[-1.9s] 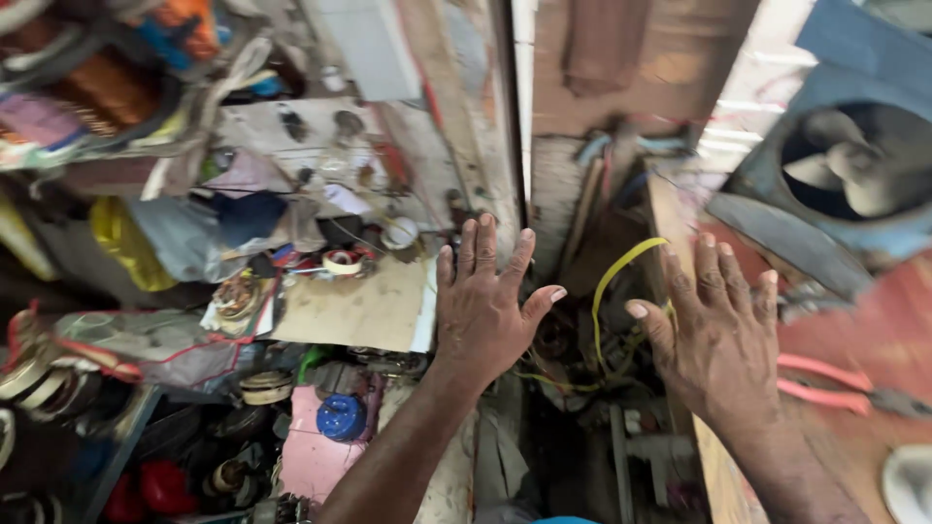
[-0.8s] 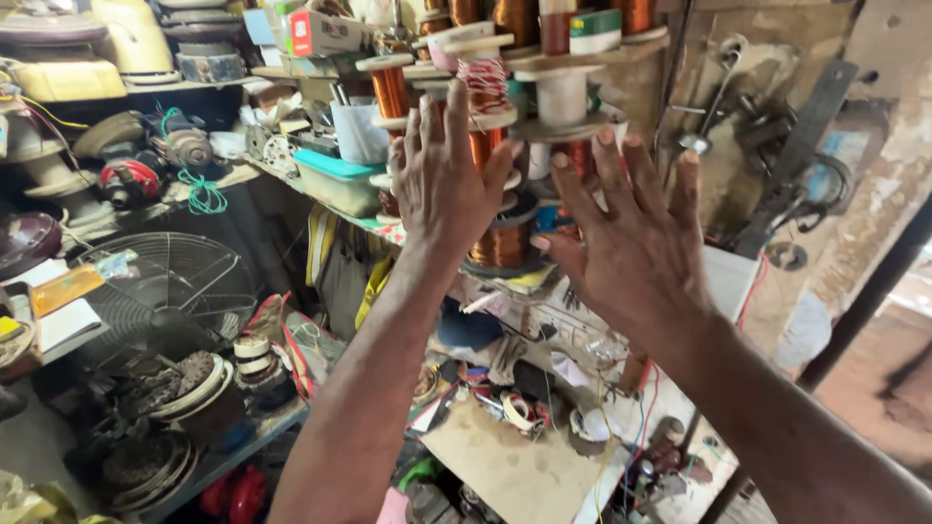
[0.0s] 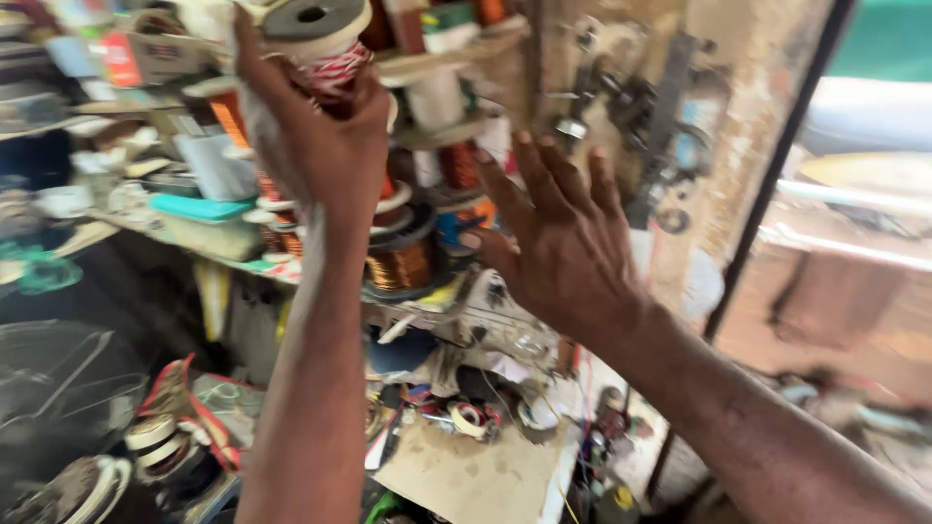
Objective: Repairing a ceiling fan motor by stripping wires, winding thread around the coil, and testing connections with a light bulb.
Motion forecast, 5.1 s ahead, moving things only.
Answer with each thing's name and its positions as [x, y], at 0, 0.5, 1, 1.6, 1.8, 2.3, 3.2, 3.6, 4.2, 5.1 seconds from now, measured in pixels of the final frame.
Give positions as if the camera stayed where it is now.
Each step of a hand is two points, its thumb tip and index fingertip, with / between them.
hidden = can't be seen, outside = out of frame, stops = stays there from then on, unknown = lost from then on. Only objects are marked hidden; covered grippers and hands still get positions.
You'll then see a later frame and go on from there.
spool of red and white twisted wire: [328, 58] [773, 361] outside outside outside outside outside stops
left hand: [374, 77]/[241, 15] [774, 398]/[724, 304] outside outside outside outside outside outside outside outside
right hand: [471, 239]/[489, 157] [795, 462]/[823, 403] outside outside outside outside outside outside outside outside

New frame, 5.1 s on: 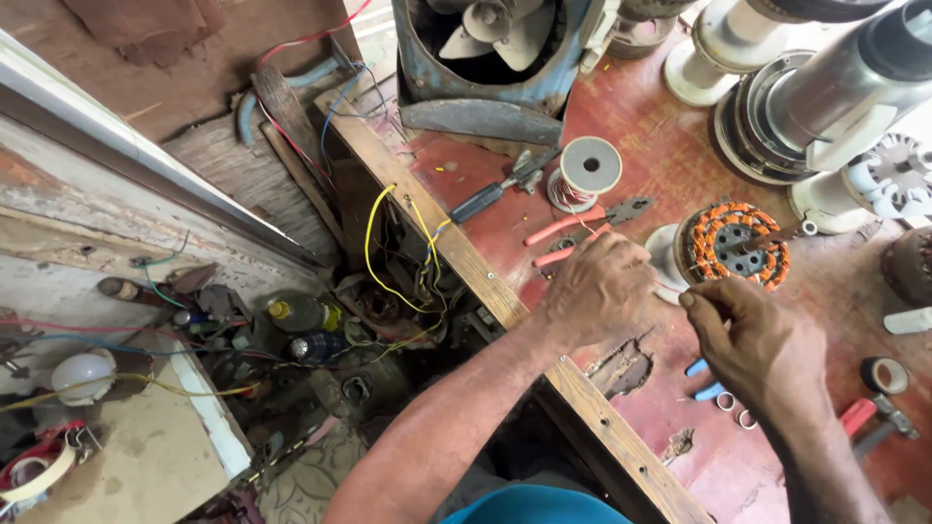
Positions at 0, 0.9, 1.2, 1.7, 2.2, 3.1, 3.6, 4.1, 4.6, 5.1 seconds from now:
fan stator with orange coils and shaft: [735, 249] [692, 282] [601, 283] [626, 316] stops
white plastic spool stand: [668, 261] [636, 312] [553, 311] [581, 340] stops
left hand: [650, 286]/[644, 281] [639, 252]/[638, 245] [550, 251]/[549, 242] [572, 242]/[582, 219] [633, 254]/[621, 232] [626, 264]/[620, 258] [665, 229]/[652, 213] [678, 224]/[662, 215] [649, 210]/[645, 199] [611, 214]/[594, 211]
right hand: [683, 296]/[688, 299] [718, 265]/[704, 232] [624, 263]/[611, 232] [617, 220]/[609, 196] [679, 217]/[665, 207] [667, 282]/[663, 269] [652, 325]/[649, 299] [630, 327]/[612, 297] [626, 333]/[615, 298] [635, 313]/[609, 286]

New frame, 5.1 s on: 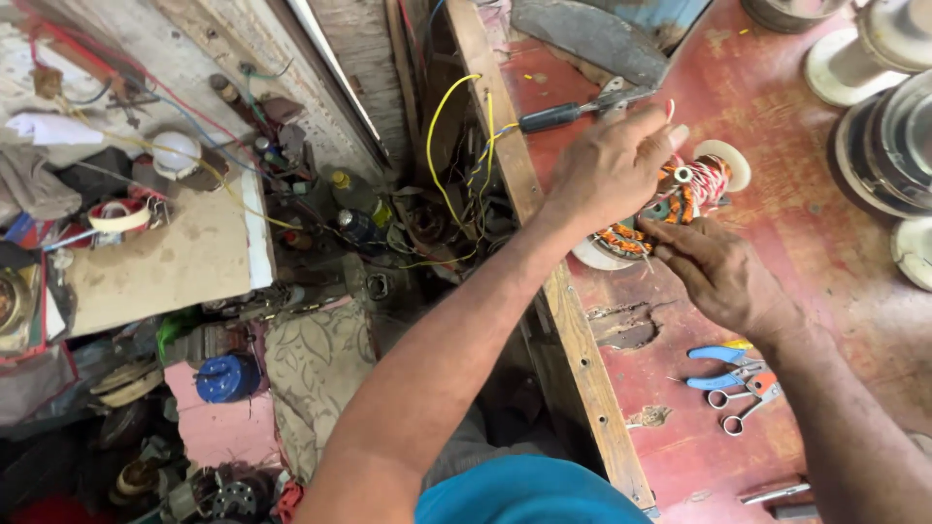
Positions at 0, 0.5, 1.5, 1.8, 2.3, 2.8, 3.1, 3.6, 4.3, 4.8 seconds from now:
left hand: [682, 132]/[668, 132] [757, 131]/[758, 111] [691, 161]/[693, 144] [691, 160]/[692, 147] [651, 161]/[654, 152] [646, 166]/[635, 168] [634, 138]/[629, 141] [614, 108]/[611, 102] [670, 103]/[654, 103] [679, 134]/[646, 134]
right hand: [668, 255]/[653, 217] [684, 273]/[678, 224] [650, 229]/[653, 228] [648, 230]/[658, 231] [653, 234]/[649, 225] [673, 234]/[663, 222] [666, 198]/[661, 185] [646, 204]/[649, 180] [631, 184]/[639, 191] [635, 191]/[642, 201]

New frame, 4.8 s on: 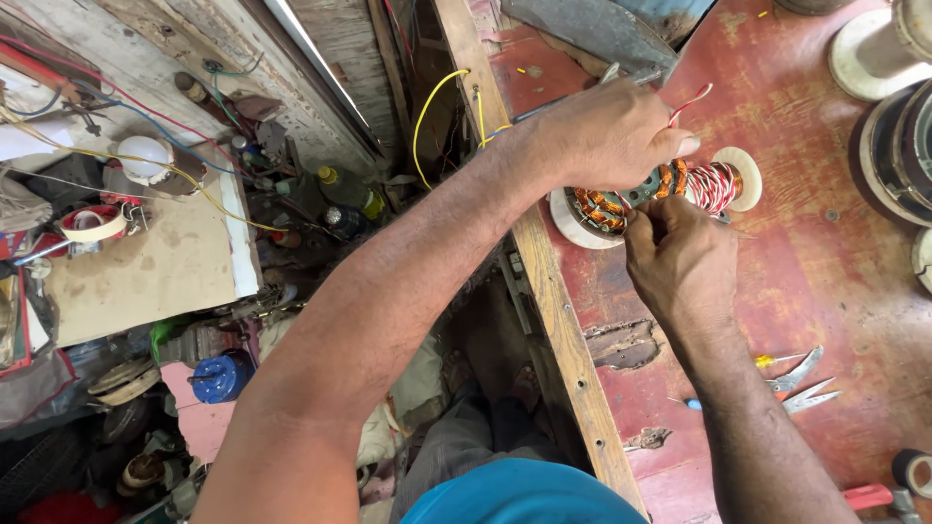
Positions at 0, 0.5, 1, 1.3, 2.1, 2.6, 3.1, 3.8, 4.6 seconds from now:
left hand: [686, 150]/[649, 147] [688, 141]/[664, 151] [690, 143]/[680, 149] [689, 146]/[682, 146] [679, 168]/[662, 205] [674, 248]/[691, 277] [677, 278]/[694, 303] [715, 319]/[737, 323] [732, 344]/[718, 330]
right hand: [637, 212]/[645, 221] [645, 212]/[660, 221] [638, 232]/[646, 217] [640, 240]/[652, 242] [745, 253]/[758, 254] [675, 358]/[673, 349] [688, 436]/[686, 426] [701, 305]/[693, 308] [733, 254]/[728, 265]

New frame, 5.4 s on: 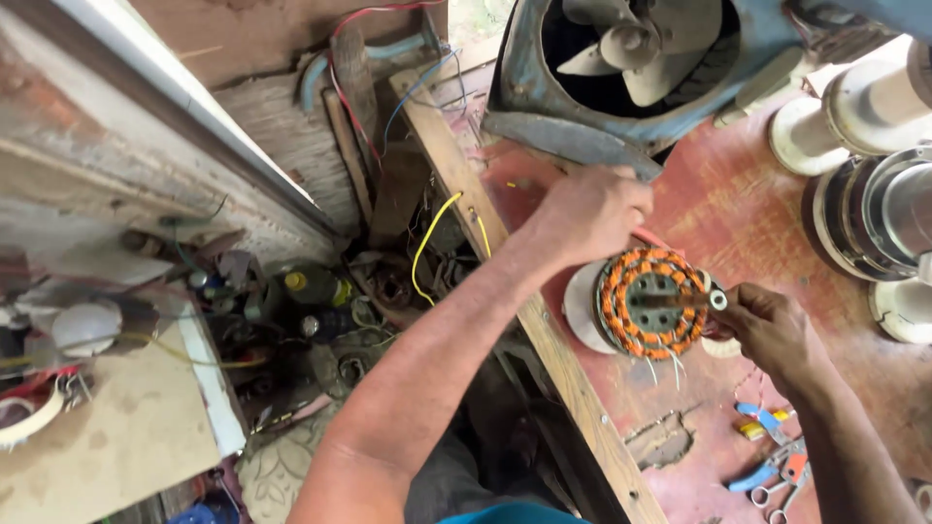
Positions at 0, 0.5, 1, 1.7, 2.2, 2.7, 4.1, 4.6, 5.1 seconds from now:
red-handled pliers: [651, 239] hidden hidden [844, 327] [765, 324] [662, 447] [701, 448] [695, 412] [689, 407]
left hand: [635, 210]/[636, 215] [681, 226]/[684, 219] [641, 244]/[656, 226] [868, 190]/[900, 157] [729, 359]/[734, 343] [693, 501]/[679, 439] [719, 492]/[714, 441] [709, 454]/[703, 425] [705, 443]/[697, 425]
right hand: [719, 301]/[714, 317] [712, 304]/[709, 317] [707, 304]/[709, 324] [708, 315]/[705, 327] [741, 327]/[727, 331] [727, 372]/[712, 368] [744, 383]/[737, 398] [719, 378]/[733, 373] [733, 369]/[725, 367]

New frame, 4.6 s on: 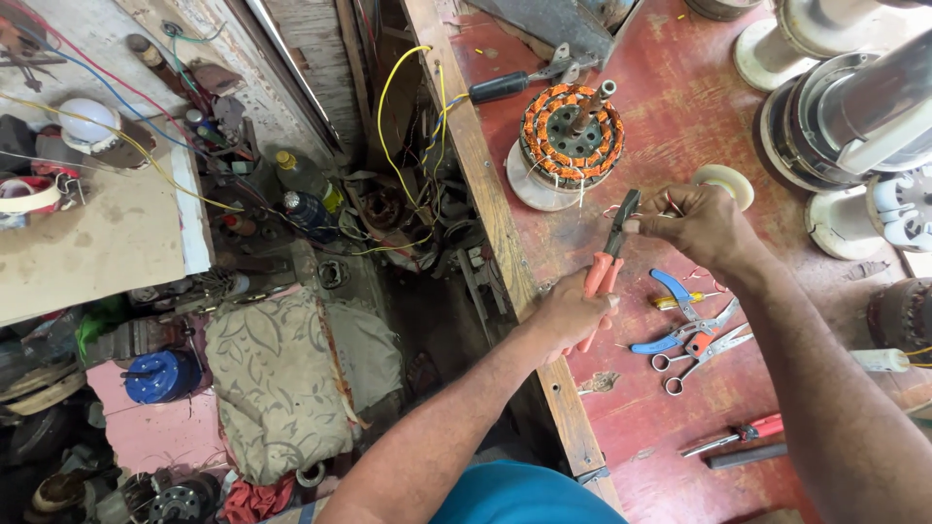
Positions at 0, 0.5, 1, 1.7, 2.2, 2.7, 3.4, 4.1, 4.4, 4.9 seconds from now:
red-handled pliers: [607, 262] [604, 261] [611, 261] [634, 262] [634, 231] [632, 241] stops
blue-handled wire stripper: [677, 316] [677, 316] [677, 316] [677, 316] [677, 316] [677, 316] [677, 316] [677, 316] [673, 338] [617, 220]
short piece of red and white wire: hidden hidden hidden hidden [665, 236] [634, 200] [662, 226] [639, 224] [635, 207] [593, 187]
left hand: [613, 302]/[616, 286] [614, 296]/[613, 289] [623, 295]/[623, 272] [635, 290]/[620, 248] [623, 253]/[630, 255] [554, 216]/[563, 222] [579, 264]/[580, 267] [672, 317]/[678, 303] [682, 313]/[677, 293] [590, 246]/[592, 234]
right hand: [631, 229]/[647, 229] [643, 218]/[639, 221] [644, 216]/[649, 221] [652, 204]/[641, 203] [732, 163]/[712, 155] [782, 116]/[744, 112] [746, 174]/[746, 171] [696, 186]/[692, 173] [674, 203]/[672, 190] [641, 166]/[640, 164]

